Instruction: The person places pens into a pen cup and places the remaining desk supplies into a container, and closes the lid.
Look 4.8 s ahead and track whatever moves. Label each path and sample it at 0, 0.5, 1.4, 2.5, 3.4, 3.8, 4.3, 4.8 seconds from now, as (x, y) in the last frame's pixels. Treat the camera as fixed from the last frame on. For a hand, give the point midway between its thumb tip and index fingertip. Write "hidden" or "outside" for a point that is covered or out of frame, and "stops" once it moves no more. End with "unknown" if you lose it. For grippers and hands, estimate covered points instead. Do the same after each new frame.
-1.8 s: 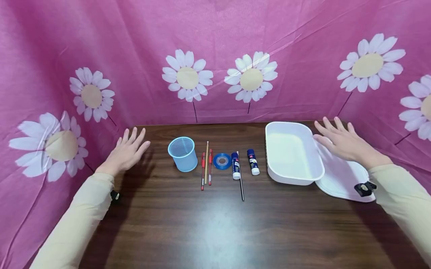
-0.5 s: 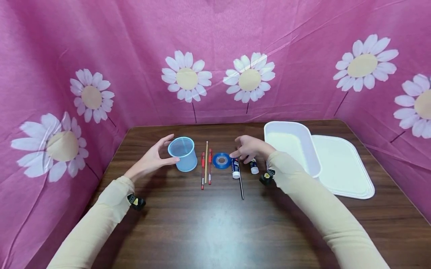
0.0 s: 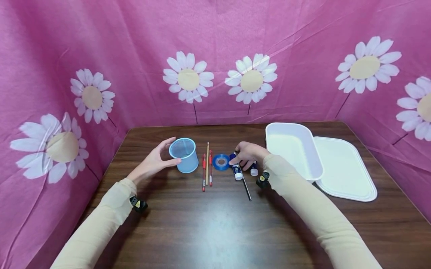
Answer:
black pencil: (243, 179) (246, 183) (246, 177) (208, 148) (179, 135) (182, 147) (177, 147) (176, 148)
right hand: (237, 158) (235, 163) (239, 158) (219, 123) (187, 115) (185, 122) (180, 131) (179, 134)

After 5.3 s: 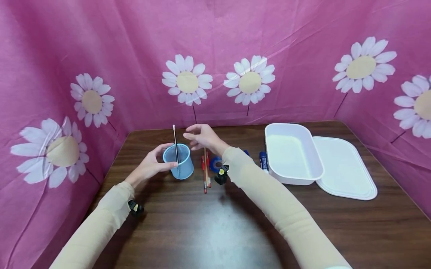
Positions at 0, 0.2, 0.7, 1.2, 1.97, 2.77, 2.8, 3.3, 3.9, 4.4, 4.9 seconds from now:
red pen: (208, 170) (208, 170) (208, 171) (211, 170) (216, 168) (216, 167) (215, 167) (209, 166) (186, 148) (182, 139) (181, 140)
right hand: (188, 134) (198, 138) (208, 155) (212, 160) (214, 159) (213, 155) (213, 154) (209, 150) (196, 132) (194, 123) (188, 126)

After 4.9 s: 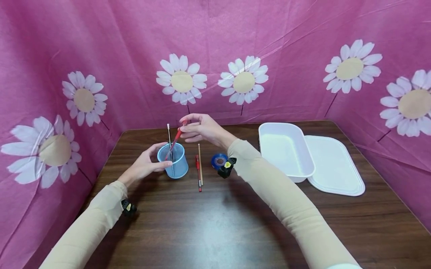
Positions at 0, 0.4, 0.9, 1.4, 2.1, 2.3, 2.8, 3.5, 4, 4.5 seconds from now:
red pen: (176, 139) (176, 143) (177, 149) stops
right hand: (183, 125) (178, 129) (178, 136) (177, 138) (196, 137) (200, 143) (200, 154) (198, 161) (198, 159) (198, 153)

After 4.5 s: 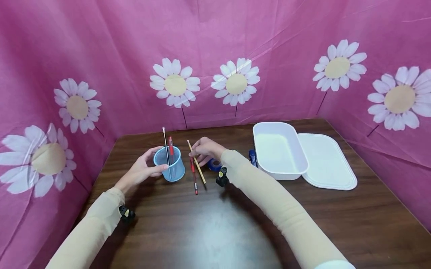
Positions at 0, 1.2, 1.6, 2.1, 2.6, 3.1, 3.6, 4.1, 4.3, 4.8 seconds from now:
yellow pencil: (197, 161) (176, 147) (175, 134) (178, 141) (176, 148) (175, 151) stops
right hand: (193, 155) (179, 135) (180, 124) (178, 136) (177, 141) (176, 143) (180, 138) (189, 145) (193, 153) (193, 164)

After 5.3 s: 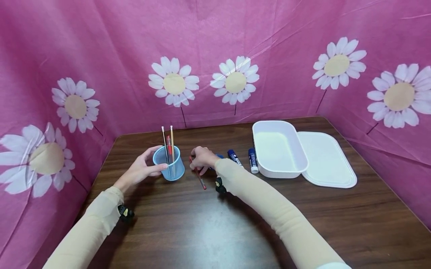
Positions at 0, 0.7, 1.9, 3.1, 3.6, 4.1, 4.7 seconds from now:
red pen: (198, 174) (198, 172) (178, 143) (178, 148) (174, 153) stops
left hand: (167, 158) (167, 158) (166, 157) (166, 157) (167, 157) (166, 157) (176, 145)
right hand: (194, 162) (193, 163) (190, 131) (181, 137) (178, 140) (180, 139) (209, 125)

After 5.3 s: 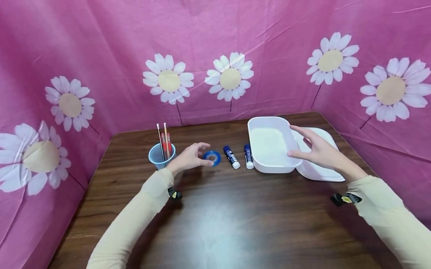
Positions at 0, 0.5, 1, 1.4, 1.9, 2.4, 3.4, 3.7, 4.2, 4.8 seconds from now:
blue tape roll: (212, 158) (212, 157) (213, 158) (214, 157) (213, 157) (218, 161) (250, 139) (259, 137) (272, 135) (272, 138)
left hand: (215, 155) (218, 156) (219, 159) (219, 159) (219, 158) (223, 159) (250, 134) (261, 132) (272, 129) (274, 133)
right hand: (294, 141) (301, 148) (300, 150) stops

